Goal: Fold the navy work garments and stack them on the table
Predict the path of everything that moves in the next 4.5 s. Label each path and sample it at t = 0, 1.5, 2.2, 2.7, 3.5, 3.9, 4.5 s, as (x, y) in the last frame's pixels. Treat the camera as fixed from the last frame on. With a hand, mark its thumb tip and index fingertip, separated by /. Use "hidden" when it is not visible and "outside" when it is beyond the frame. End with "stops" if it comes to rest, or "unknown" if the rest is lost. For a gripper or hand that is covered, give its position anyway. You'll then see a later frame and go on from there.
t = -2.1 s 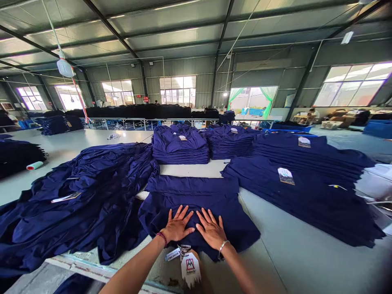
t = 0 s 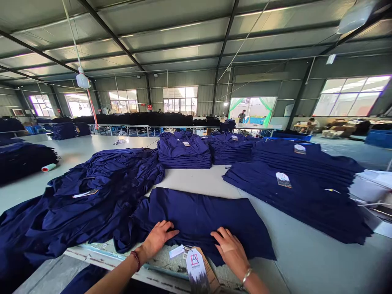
navy work garment with hang tags: (201, 222) (202, 228) (208, 227) (213, 224) (214, 221) (215, 219) (204, 223)
left hand: (168, 235)/(179, 232) (151, 211)/(152, 205) (180, 220)/(179, 209) (168, 199)/(166, 200) unknown
right hand: (221, 244)/(211, 236) (217, 229)/(217, 217) (179, 214)/(177, 205) (181, 214)/(182, 205) unknown

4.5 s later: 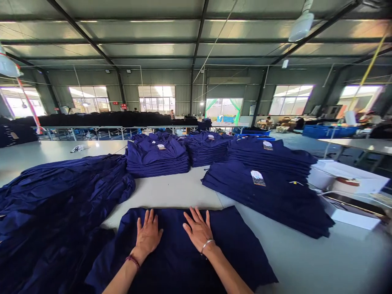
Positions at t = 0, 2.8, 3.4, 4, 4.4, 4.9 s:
navy work garment with hang tags: (181, 249) (184, 254) (186, 246) (187, 249) (188, 241) (187, 239)
left hand: (162, 229)/(162, 214) (155, 221)/(163, 215) (177, 214)/(174, 206) (175, 207)/(179, 209) (175, 207)/(177, 207) (173, 207)/(175, 210)
right hand: (185, 223)/(185, 213) (210, 220)/(200, 216) (193, 205)/(186, 199) (186, 210)/(183, 212) (190, 204)/(184, 212) (185, 209)/(185, 221)

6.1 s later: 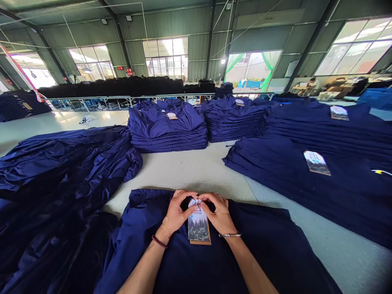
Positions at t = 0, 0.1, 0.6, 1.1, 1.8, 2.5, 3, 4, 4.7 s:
left hand: (199, 207)/(198, 197) (199, 207)/(199, 197) (200, 212)/(196, 195) (191, 198)/(193, 194) (191, 200)/(193, 197) (200, 210)/(197, 207) (197, 206)/(201, 199) (163, 220)/(169, 214) (138, 196)/(140, 199)
right hand: (202, 203)/(198, 201) (201, 202)/(198, 200) (204, 199)/(203, 203) (211, 194)/(205, 192) (205, 207)/(204, 213) (202, 202)/(203, 207) (211, 197)/(209, 198) (227, 213)/(223, 208) (146, 246)/(142, 224)

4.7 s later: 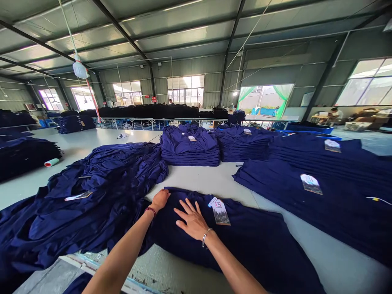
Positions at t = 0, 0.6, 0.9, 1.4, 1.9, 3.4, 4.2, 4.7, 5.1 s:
navy work garment with hang tags: (220, 235) (224, 237) (217, 235) (217, 235) (217, 235) (322, 187) (308, 190) (247, 174) (247, 174)
left hand: (169, 193)/(168, 196) (177, 193)/(180, 192) (201, 214)/(203, 203) (202, 221)/(204, 206) (189, 213)/(193, 202) (267, 160)/(274, 156) (283, 183)/(275, 178) (280, 185)/(278, 180) (272, 187)/(269, 179)
right hand: (177, 223)/(173, 210) (181, 220)/(177, 211) (222, 211)/(220, 211) (244, 223)/(244, 214) (258, 231)/(257, 221) outside/(386, 191) (321, 191)/(321, 185) (312, 198)/(320, 194) (312, 202)/(322, 196)

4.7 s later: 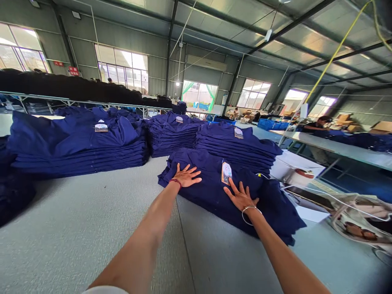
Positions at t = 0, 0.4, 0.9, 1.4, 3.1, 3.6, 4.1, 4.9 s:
left hand: (201, 179)/(201, 173) (194, 183)/(193, 173) (92, 222)/(96, 200) outside outside unknown
right hand: (225, 187)/(230, 179) (225, 190)/(231, 181) (159, 196)/(159, 183) outside outside outside outside (80, 262)/(97, 256)

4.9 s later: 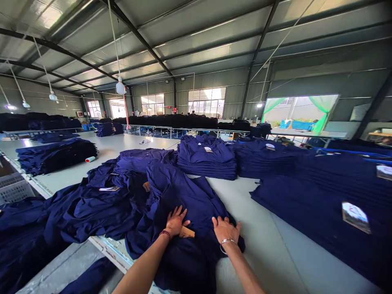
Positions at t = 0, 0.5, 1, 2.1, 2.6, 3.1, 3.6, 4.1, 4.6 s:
navy work garment with brown tag: (187, 220) (223, 239) (225, 245) hidden (207, 241) (223, 235) (215, 236) (221, 241) (219, 240)
left hand: (189, 221)/(187, 211) (215, 219)/(218, 220) (211, 238)/(213, 233) unknown
right hand: (216, 218)/(218, 223) (226, 234)/(223, 224) (262, 232)/(274, 223) unknown

